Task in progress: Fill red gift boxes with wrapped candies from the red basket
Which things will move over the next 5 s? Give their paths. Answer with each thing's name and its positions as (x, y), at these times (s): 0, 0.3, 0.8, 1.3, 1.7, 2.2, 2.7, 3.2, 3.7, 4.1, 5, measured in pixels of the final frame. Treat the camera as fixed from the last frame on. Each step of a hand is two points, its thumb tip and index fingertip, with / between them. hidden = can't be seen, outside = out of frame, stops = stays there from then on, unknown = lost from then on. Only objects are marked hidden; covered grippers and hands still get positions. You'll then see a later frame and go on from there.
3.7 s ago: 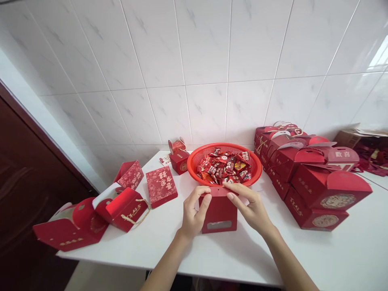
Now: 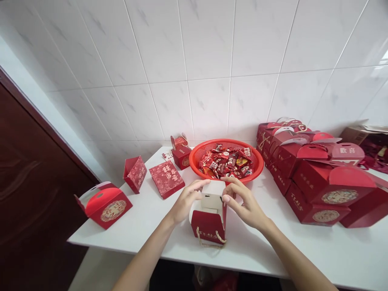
red gift box with rope handles: (209, 218) (210, 217) (213, 220) (219, 222) (226, 220) stops
left hand: (201, 195)/(212, 183) (192, 201)/(206, 187) (192, 209)/(201, 193) (195, 215)/(198, 198) (201, 242)/(191, 210) (190, 233)/(196, 222) (218, 164)/(220, 163) (215, 175)/(217, 172) (220, 179)/(215, 177) (218, 180)/(220, 176) (223, 166)/(221, 160)
right hand: (223, 195)/(224, 201) (227, 206)/(227, 202) (227, 205)/(224, 200) (231, 195)/(229, 197) (238, 192)/(233, 193) (245, 182)/(243, 192) (249, 173)/(247, 181) (249, 174)/(247, 182) (245, 172)/(243, 175) (234, 169)/(233, 172) (227, 163)/(233, 165)

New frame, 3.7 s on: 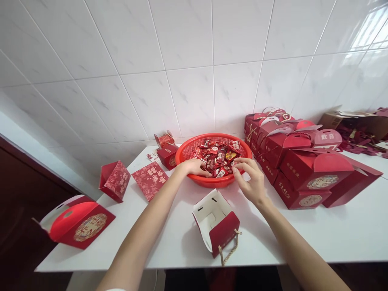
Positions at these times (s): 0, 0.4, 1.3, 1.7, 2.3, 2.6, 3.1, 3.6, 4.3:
handful of red wrapped candies: hidden hidden (216, 159) (215, 159) (220, 153) (225, 151) stops
left hand: (210, 177)/(205, 175) (208, 179)/(210, 173) (212, 164)/(209, 158) (211, 162)/(209, 155) (212, 167)/(214, 161) (213, 180)/(214, 175) (203, 146)/(203, 148) (216, 182)/(219, 182) (213, 182)/(215, 180)
right hand: (235, 168)/(232, 172) (224, 166)/(222, 168) (215, 161)/(222, 162) (214, 161)/(220, 162) (216, 151)/(220, 152) (220, 147)/(225, 147) stops

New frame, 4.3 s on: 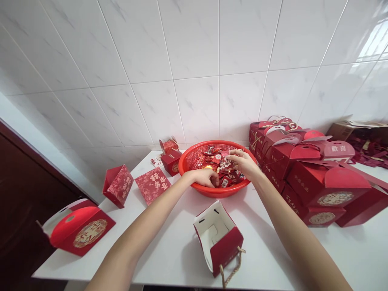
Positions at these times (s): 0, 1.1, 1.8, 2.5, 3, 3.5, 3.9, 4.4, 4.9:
left hand: (216, 191)/(218, 189) (217, 163)/(219, 159) (211, 162)/(219, 160) (221, 182)/(222, 170) (219, 159)/(221, 150) (219, 161)/(225, 148) (217, 190)/(229, 181) (219, 188)/(220, 189) (220, 188)/(225, 188)
right hand: (225, 157)/(229, 155) (227, 155)/(231, 153) (224, 159)/(227, 157) (223, 159)/(227, 159) (223, 157)/(225, 154) (228, 153)/(231, 151) stops

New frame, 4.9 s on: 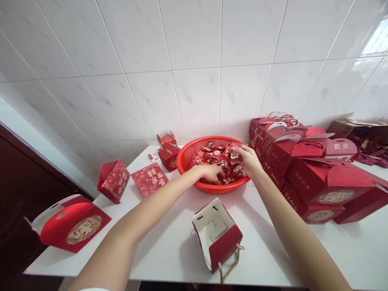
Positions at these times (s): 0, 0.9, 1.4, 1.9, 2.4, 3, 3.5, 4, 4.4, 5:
handful of red wrapped candies: (235, 155) (235, 154) (235, 154) (235, 155) (235, 155) (236, 154) (235, 155) (233, 154) (246, 157) (230, 181)
left hand: (218, 185)/(224, 185) (218, 150)/(218, 151) (212, 174)/(216, 173) (211, 178)/(216, 174) (207, 183)/(214, 183) (207, 184)/(217, 186) (210, 170)/(215, 165) (212, 158)/(210, 153) (211, 152)/(208, 149) (204, 222)/(214, 217)
right hand: (230, 148)/(234, 149) (231, 148)/(233, 148) (231, 147)/(234, 148) (231, 147)/(233, 148) (231, 147)/(233, 148) (230, 147)/(233, 148) (230, 148)/(233, 149) (228, 150)/(229, 151) (241, 152)/(240, 151) (224, 180)/(223, 177)

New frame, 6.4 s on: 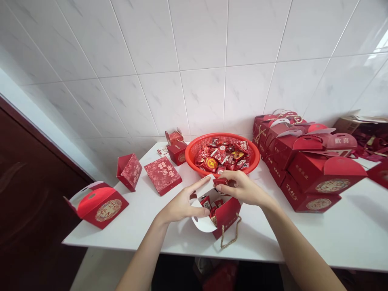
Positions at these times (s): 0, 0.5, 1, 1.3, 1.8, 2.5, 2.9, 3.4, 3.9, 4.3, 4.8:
red gift box with rope handles: (218, 210) (217, 211) (219, 213) (217, 213) (222, 221) (226, 219) (221, 216) (219, 212) (220, 208) (223, 210) (229, 213)
handful of red wrapped candies: (221, 186) (216, 211) (216, 211) (216, 211) hidden hidden hidden hidden hidden hidden hidden
left hand: (212, 212)/(211, 175) (211, 213)/(207, 176) (210, 213)/(200, 180) (210, 217)/(199, 185) (209, 244)/(217, 206) (219, 213)/(228, 196) (218, 206)/(219, 195) (217, 202)/(217, 192) (212, 191)/(208, 183) (195, 191)/(200, 181) (231, 192)/(231, 174)
right hand: (217, 187)/(216, 191) (224, 205)/(216, 187) (236, 220)/(232, 195) (241, 219)/(239, 192) (234, 209)/(232, 199) (238, 212)/(235, 197) (241, 219)/(238, 215) (239, 207)/(238, 210) (253, 198)/(250, 193) (252, 194)/(249, 191) (232, 197)/(231, 187)

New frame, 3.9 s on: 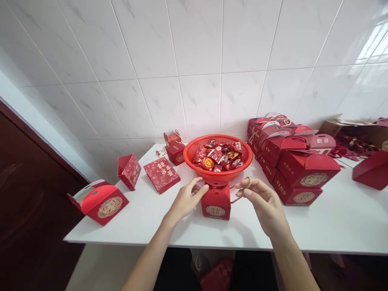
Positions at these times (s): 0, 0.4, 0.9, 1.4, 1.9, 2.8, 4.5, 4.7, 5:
red gift box with rope handles: (216, 202) (219, 203) (224, 206) (221, 202) (245, 204) (345, 191) (335, 178) stops
red gift box with rounded flaps and gold emblem: (102, 203) (102, 203) (102, 203) (102, 203) (102, 203) (102, 203) hidden (169, 203) (208, 197)
left hand: (209, 186)/(205, 180) (194, 185)/(198, 177) (226, 186)/(226, 170) (228, 178)/(227, 166) (251, 195)/(255, 165) (211, 215)/(214, 213) unknown
right hand: (244, 189)/(242, 186) (243, 186)/(241, 184) (226, 189)/(225, 182) (226, 180)/(224, 178) (240, 183)/(241, 190) (374, 165)/(378, 167) (287, 177)/(289, 174) (240, 183)/(237, 175) (211, 194)/(203, 187)

